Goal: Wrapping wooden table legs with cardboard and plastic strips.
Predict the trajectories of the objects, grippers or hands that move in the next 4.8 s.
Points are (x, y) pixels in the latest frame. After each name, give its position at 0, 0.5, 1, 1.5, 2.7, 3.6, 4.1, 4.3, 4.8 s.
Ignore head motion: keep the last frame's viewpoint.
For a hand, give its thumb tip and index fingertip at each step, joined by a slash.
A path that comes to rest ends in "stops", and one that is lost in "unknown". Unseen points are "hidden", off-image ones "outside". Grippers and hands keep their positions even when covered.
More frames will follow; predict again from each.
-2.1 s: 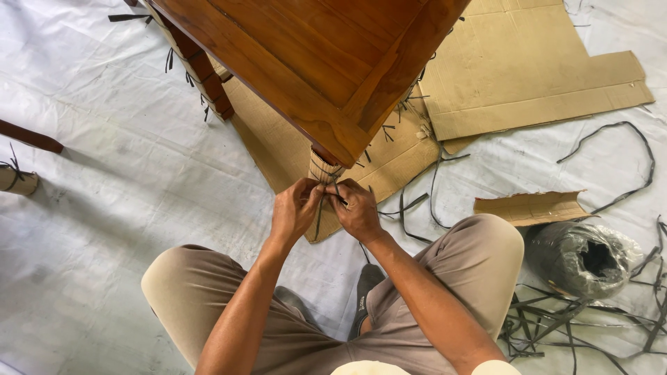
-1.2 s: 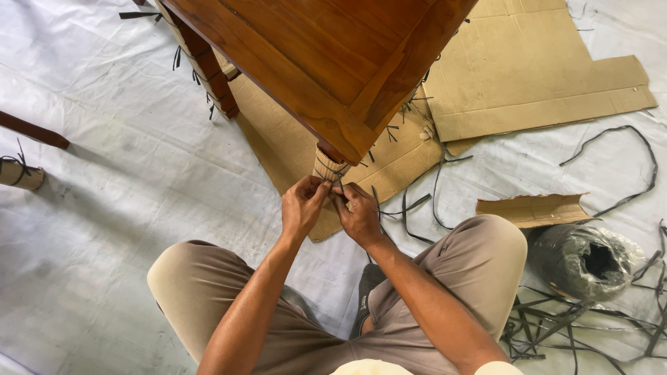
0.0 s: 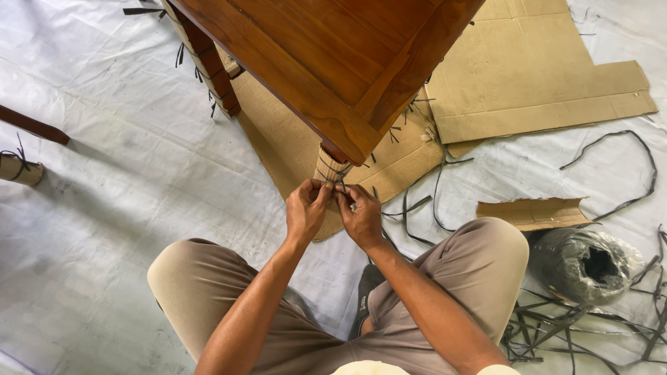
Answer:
small metal cutter: hidden hidden hidden hidden hidden (345, 198) (349, 201) (350, 203) (361, 220)
left hand: (329, 183)/(327, 189) (325, 186)/(324, 192) (326, 188)/(327, 190) (321, 182)/(319, 185) (325, 178)/(325, 180) (337, 196)/(323, 190) (357, 228)/(355, 219) (367, 247)/(376, 225) (381, 271)/(392, 251)
right hand: (340, 194)/(340, 187) (335, 198)/(336, 193) (334, 195)/(333, 193) (334, 196)/(335, 192) (333, 196)/(339, 198) (336, 214)/(340, 214) (348, 225)/(345, 220) (354, 231)/(354, 224) (358, 242)/(355, 240)

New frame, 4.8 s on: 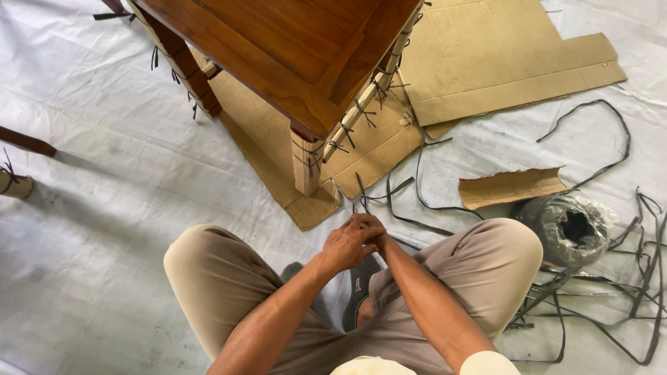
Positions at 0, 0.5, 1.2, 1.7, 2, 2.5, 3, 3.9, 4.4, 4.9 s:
left hand: (375, 251)/(383, 231) (373, 249)/(391, 234) (373, 223)/(380, 207) (379, 225)/(377, 210) (386, 206)/(387, 190) (408, 213)/(409, 199) (415, 225)/(417, 214) (422, 236)/(425, 227) stops
right hand: (352, 230)/(349, 228) (354, 243)/(350, 233) (380, 242)/(388, 230) (393, 246)/(404, 233) (422, 224)/(432, 217) (427, 258)/(430, 254) (439, 269)/(440, 257) (449, 282)/(452, 270) (445, 273)/(451, 254) (443, 264)/(446, 251)

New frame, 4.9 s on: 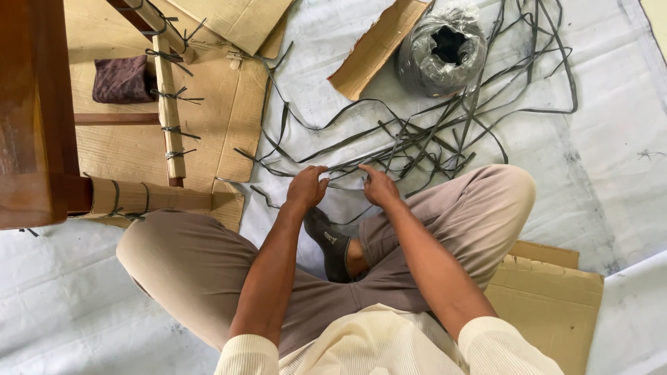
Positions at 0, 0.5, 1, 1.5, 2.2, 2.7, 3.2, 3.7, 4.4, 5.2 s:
short black plastic strip: hidden hidden hidden (318, 162) (300, 157) (294, 178) (295, 190) (251, 214) (137, 195) (152, 205)
left hand: (327, 180)/(326, 169) (327, 181)/(327, 170) (315, 184)/(314, 175) (323, 164)/(320, 155) (271, 139)/(280, 141) (251, 145)/(259, 147) (275, 164)/(282, 165) (210, 196)/(220, 191) (105, 213)/(108, 203) (119, 225)/(120, 218)
right hand: (366, 181)/(361, 166) (357, 183)/(353, 178) (361, 182)/(354, 170) (334, 172)/(323, 156) (327, 161)/(318, 171) (323, 175)/(325, 179) (307, 183)/(307, 174) (261, 210)/(266, 216) (166, 172)/(172, 176) (174, 195)/(186, 196)

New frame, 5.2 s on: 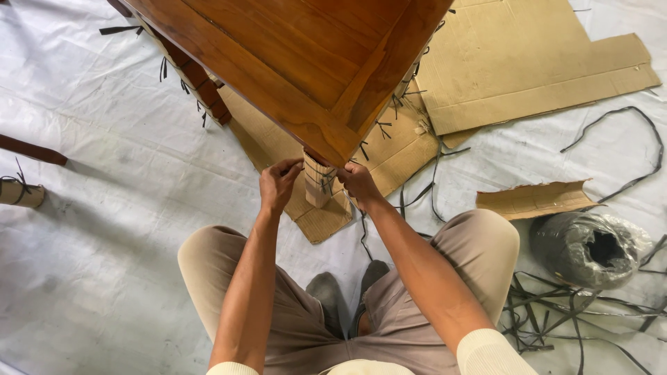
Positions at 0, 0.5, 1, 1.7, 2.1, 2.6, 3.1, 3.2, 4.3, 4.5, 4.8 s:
short black plastic strip: (321, 167) (336, 169) (339, 178) (340, 183) (340, 186) (338, 197) (338, 214) (337, 217) (334, 213) stops
left hand: (298, 164)/(300, 159) (305, 178)/(302, 174) (314, 198)/(312, 198) (328, 206)/(328, 209) (333, 203)/(333, 207) (335, 204)/(334, 209) (336, 204)/(336, 211) (336, 205)/(336, 210) (332, 209)/(336, 207) stops
right hand: (335, 171)/(340, 179) (346, 173)/(341, 176) (351, 190)/(350, 199) (353, 202)/(350, 207) (350, 206)/(348, 214) (342, 217)/(342, 223) (332, 224)/(335, 232) (337, 227)/(338, 226) (340, 216)/(342, 214) (340, 217)/(340, 213) (339, 217)/(338, 210)

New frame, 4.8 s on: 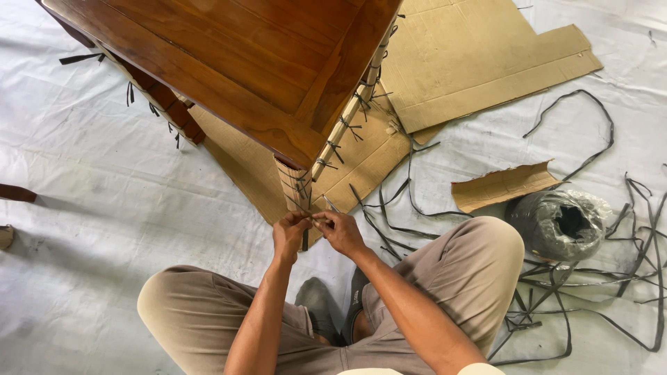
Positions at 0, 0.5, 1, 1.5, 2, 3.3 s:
short black plastic strip: (308, 218) (303, 214) stops
left hand: (308, 219)/(309, 215) (304, 221)/(304, 219) (295, 214)/(292, 215) (299, 213)/(301, 215) (304, 228)/(304, 223) (283, 197)/(283, 195)
right hand: (316, 224)/(314, 216) (316, 220)/(306, 212) (310, 220)/(301, 211) (310, 216)/(299, 207) (311, 216)/(304, 208) (307, 214)/(304, 210)

